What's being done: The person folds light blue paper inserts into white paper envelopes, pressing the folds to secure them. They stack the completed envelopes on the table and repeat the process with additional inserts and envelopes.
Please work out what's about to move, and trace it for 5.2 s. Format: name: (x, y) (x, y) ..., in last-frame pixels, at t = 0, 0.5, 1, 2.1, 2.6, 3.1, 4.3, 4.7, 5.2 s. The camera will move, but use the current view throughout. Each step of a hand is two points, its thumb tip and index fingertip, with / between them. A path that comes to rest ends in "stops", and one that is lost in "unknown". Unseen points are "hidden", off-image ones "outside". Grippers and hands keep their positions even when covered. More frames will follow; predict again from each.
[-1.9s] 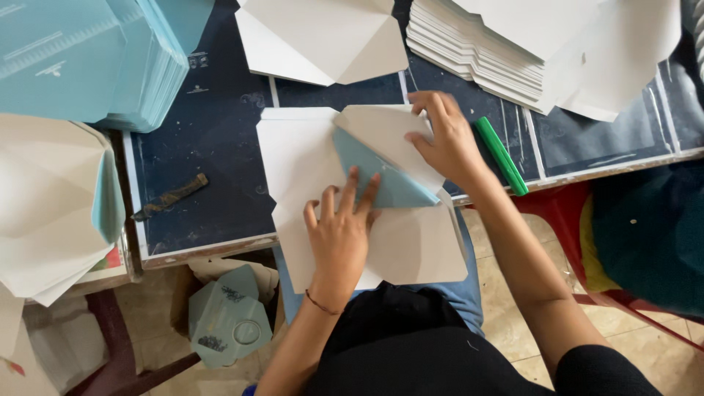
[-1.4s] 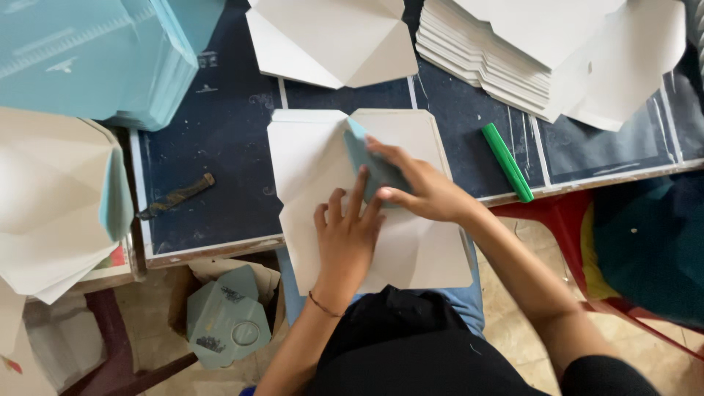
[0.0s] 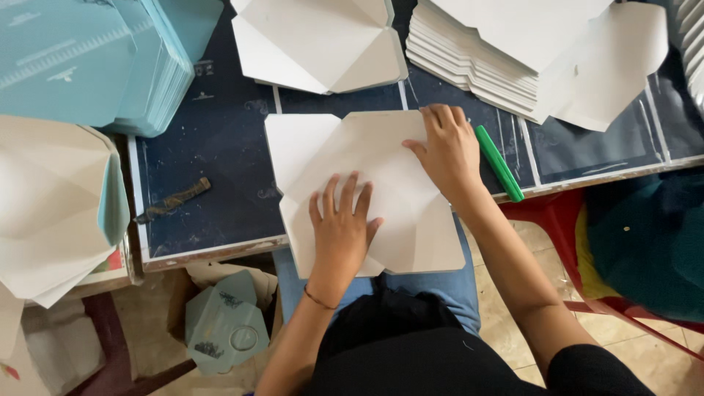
white and blue envelope blank: (363, 192) (357, 191) (363, 195) (362, 205) (361, 193) (319, 31) stops
left hand: (381, 227)/(370, 193) (397, 228)/(348, 180) (375, 210)/(389, 182) (376, 228)/(382, 206) (375, 210)/(376, 179) (383, 221)/(388, 195) (380, 225)/(373, 183) (385, 205)/(389, 185) (387, 233)/(383, 197)
right hand: (408, 150)/(425, 119) (371, 236)/(364, 163) (413, 146)/(430, 107) (369, 217)/(357, 159) (422, 185)/(421, 163) unknown

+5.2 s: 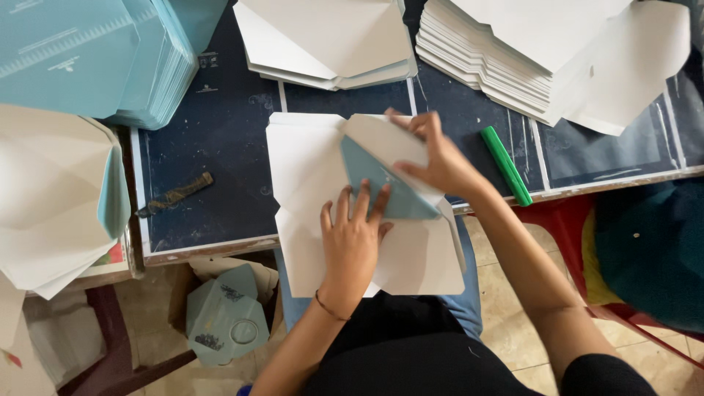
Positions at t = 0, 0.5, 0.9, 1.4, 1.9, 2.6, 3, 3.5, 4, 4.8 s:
white and blue envelope blank: (365, 207) (365, 203) (366, 196) (317, 23) (317, 23) (317, 23) (317, 23) (317, 23) (317, 23) hidden
white and blue envelope blank: hidden hidden hidden (369, 197) (365, 191) (364, 193) (361, 200) (362, 204) (363, 206) (320, 50)
left hand: (390, 233)/(387, 196) (388, 221)/(388, 195) (391, 195)/(391, 163) (362, 213)/(357, 187) (386, 227)/(378, 186) (384, 224)/(386, 177) (383, 200)/(391, 179) (383, 232)/(381, 195) (378, 221)/(384, 181) (388, 219)/(379, 179)
right hand: (390, 174)/(409, 138) (381, 212)/(379, 149) (425, 191)/(431, 176) unknown

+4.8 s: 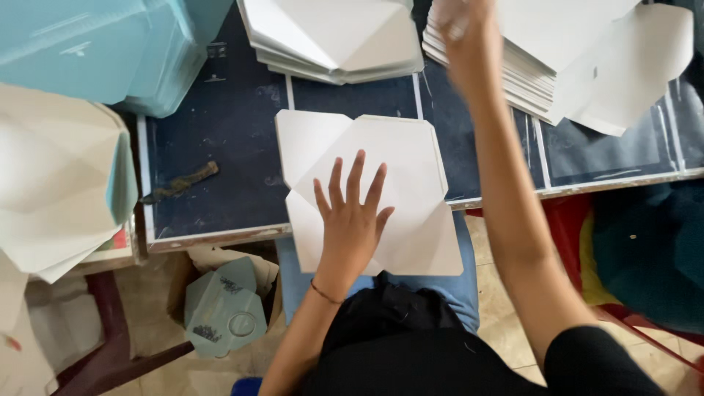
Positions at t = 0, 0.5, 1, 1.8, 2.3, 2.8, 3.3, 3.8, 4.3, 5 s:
white and blue envelope blank: (368, 192) (369, 191) (368, 192) (363, 203) (359, 205) (362, 206) (361, 176) (335, 46) stops
left hand: (392, 213)/(385, 172) (391, 217)/(383, 181) (398, 217)/(354, 173) (372, 201)/(392, 185) (378, 235)/(379, 197) (384, 225)/(394, 187) (373, 226)/(356, 206) (386, 218)/(388, 185) (388, 221)/(382, 188) (388, 222)/(346, 174)

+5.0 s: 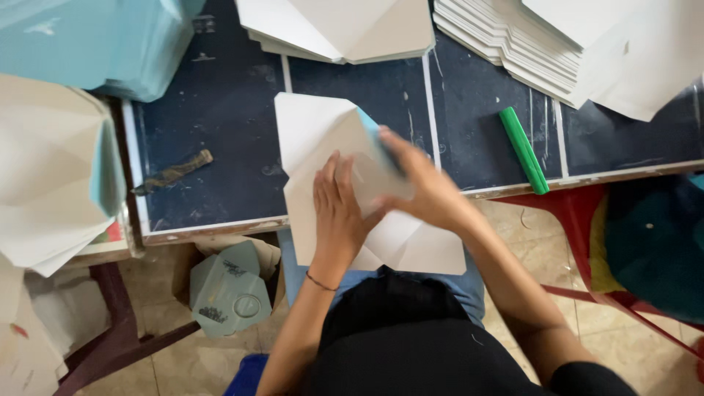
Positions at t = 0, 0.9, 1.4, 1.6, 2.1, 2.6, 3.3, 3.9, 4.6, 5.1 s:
white and blue envelope blank: (368, 187) outside hidden hidden hidden hidden hidden hidden hidden hidden
stack of creased envelope blanks: (338, 31) (338, 31) (328, 40) (366, 141) (377, 195) (350, 233) (357, 194) (363, 174) outside outside
left hand: (391, 214)/(348, 164) (285, 200)/(269, 181) (270, 194)/(235, 179) (267, 177)/(255, 162) (316, 177)/(284, 138) (228, 231)/(241, 150) (290, 210)/(284, 175) (291, 163)/(303, 166) (280, 135)/(299, 138) (279, 133)/(302, 139)
right hand: (376, 214)/(385, 139) outside/(438, 25) (399, 110)/(419, 92) (431, 222)/(459, 162) (444, 222)/(467, 187) (469, 171)/(473, 112) (441, 152)/(447, 125) (492, 232)/(450, 198) outside outside

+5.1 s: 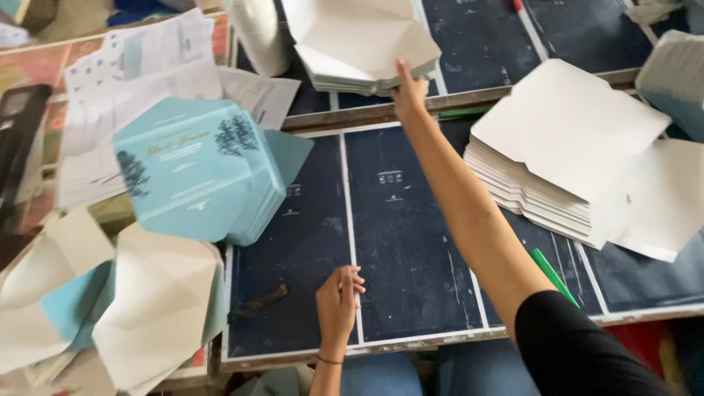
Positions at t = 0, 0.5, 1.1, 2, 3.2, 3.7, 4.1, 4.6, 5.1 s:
stack of creased envelope blanks: (361, 38) (377, 74) (377, 74) (377, 74) (377, 74) (377, 74) hidden hidden hidden
stack of flat envelope blanks: (570, 130) (570, 130) (567, 144) hidden (485, 328) (515, 319) (522, 338) (524, 329) (522, 320)
left hand: (348, 276)/(363, 278) (348, 276)/(362, 276) (345, 281)/(355, 282) (348, 284)/(359, 285) (377, 338)/(357, 296) (399, 342)/(359, 302) (392, 345)/(360, 309) (400, 340)/(375, 304) (401, 331)/(360, 297)
right hand: (399, 51)/(412, 58) (565, 106)/(570, 121) (631, 123)/(661, 134) unknown

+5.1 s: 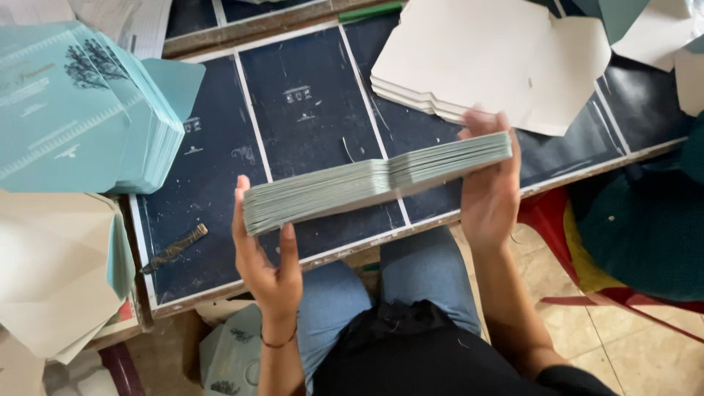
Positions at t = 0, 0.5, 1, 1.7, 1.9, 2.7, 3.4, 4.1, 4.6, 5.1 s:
stack of flat envelope blanks: (380, 179) (383, 175) (384, 179) (384, 186) (393, 190) (376, 193) (334, 226) (330, 227) stops
left hand: (293, 227)/(238, 199) (285, 231)/(244, 198) (282, 235)/(251, 203) (283, 238)/(247, 203) (284, 244)/(258, 211) (277, 251)/(254, 231) (361, 256)/(360, 232) (363, 255)/(357, 231) (356, 249)/(359, 210) (363, 254)/(360, 220)
right hand: (495, 199)/(488, 128) (418, 240)/(448, 124) (442, 200)/(460, 127) (491, 185)/(483, 150) (492, 180)/(486, 161) (489, 189)/(481, 159) (401, 184)/(416, 168) (371, 206)/(375, 189) (372, 202)/(370, 182) (402, 187)/(413, 163)

